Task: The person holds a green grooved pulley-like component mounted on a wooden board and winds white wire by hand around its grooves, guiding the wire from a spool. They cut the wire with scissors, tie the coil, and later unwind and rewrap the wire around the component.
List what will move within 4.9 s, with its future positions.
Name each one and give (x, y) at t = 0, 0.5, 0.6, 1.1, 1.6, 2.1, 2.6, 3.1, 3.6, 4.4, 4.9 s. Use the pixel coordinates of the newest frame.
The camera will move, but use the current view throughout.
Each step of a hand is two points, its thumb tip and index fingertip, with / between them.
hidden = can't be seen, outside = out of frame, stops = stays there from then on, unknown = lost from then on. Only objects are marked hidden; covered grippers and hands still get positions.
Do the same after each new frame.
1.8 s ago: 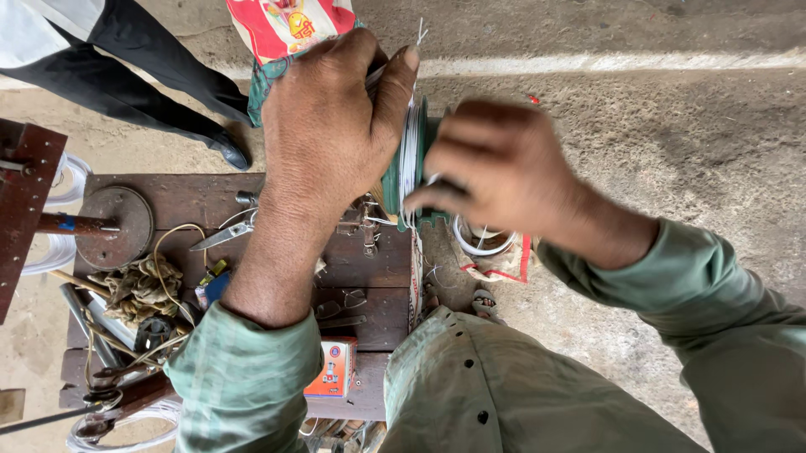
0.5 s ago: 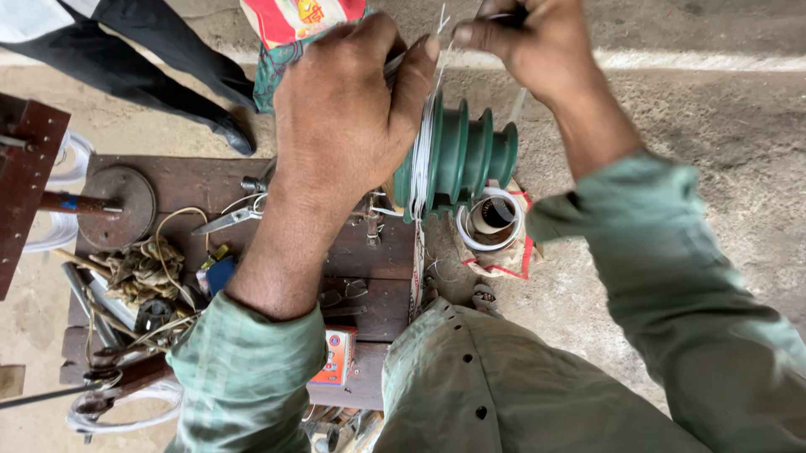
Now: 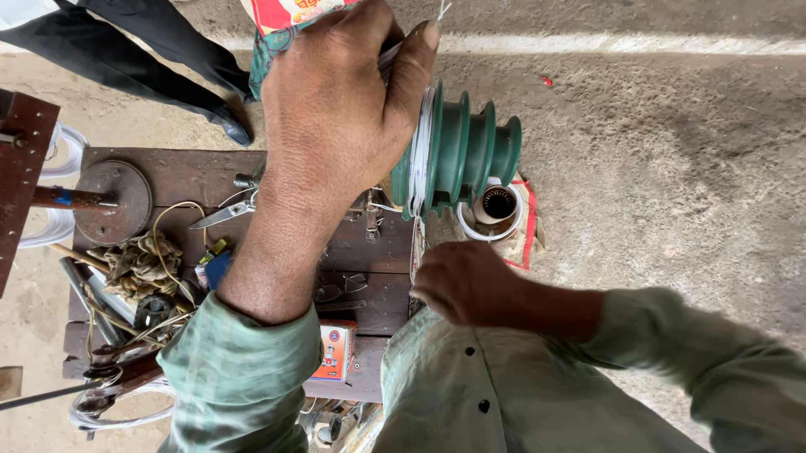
left hand: (429, 33)/(387, 54) (422, 34)/(385, 55) (423, 32)/(386, 53) (431, 30)/(384, 56) (429, 35)/(392, 49) (421, 32)/(389, 45) (427, 29)/(397, 40) (421, 33)/(389, 47) (422, 27)/(399, 41) (421, 32)/(398, 44) (424, 31)/(394, 52)
right hand: (420, 286)/(434, 280) (457, 112)/(442, 114) (434, 183)/(433, 180) (429, 204)/(454, 195) (440, 113)/(458, 122) (411, 303)/(431, 293) (446, 114)/(455, 128) (443, 268)/(453, 256) (446, 183)/(440, 180) (442, 90)/(458, 92) (412, 301)/(424, 292)

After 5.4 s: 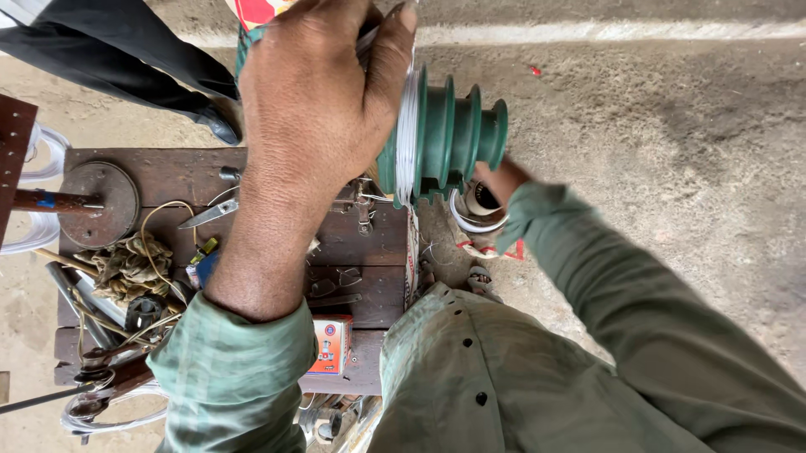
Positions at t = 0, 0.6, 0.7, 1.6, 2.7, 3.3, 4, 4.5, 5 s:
left hand: (400, 20)/(375, 29) (401, 10)/(365, 38) (401, 14)/(367, 36) (400, 10)/(366, 39) (395, 16)/(371, 32) (396, 15)/(366, 41) (401, 10)/(363, 48) (398, 15)/(368, 31) (404, 10)/(361, 38)
right hand: (427, 125)/(430, 132) (431, 114)/(453, 93) (423, 40)/(453, 44) unknown

